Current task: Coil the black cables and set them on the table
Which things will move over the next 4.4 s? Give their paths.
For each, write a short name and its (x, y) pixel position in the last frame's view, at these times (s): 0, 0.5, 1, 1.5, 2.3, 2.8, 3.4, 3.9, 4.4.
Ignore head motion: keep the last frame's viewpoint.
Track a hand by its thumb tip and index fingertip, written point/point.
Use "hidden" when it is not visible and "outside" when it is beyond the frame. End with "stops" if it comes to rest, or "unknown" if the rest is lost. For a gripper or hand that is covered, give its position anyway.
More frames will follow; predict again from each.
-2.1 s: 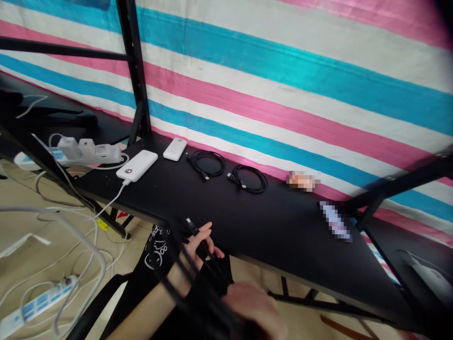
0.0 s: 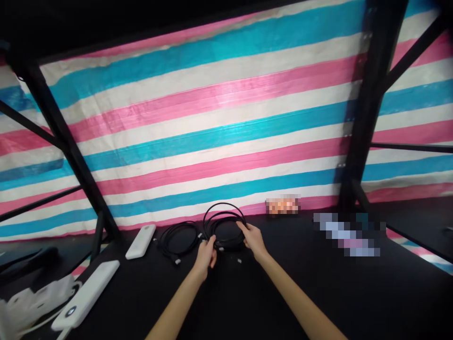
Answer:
coiled black cable: (224, 226) (230, 231) (227, 232) (222, 235) stops
coiled black cable: (178, 240) (178, 240) (178, 240) (178, 240) (176, 244) (173, 237) (173, 239) (177, 240) (173, 251)
left hand: (218, 235)/(215, 250) (213, 230)/(213, 233) (194, 236)/(196, 238) (184, 238)/(186, 238) (194, 247)/(191, 246) (190, 236)/(190, 237) (191, 238)/(192, 237) (193, 240)/(193, 239) (193, 250)/(190, 244)
right hand: (238, 223)/(237, 227) (239, 228)/(239, 230) (245, 230)/(248, 219) (256, 231)/(256, 224) (257, 232)/(254, 231) (254, 235)/(252, 232) (246, 228)/(249, 231) stops

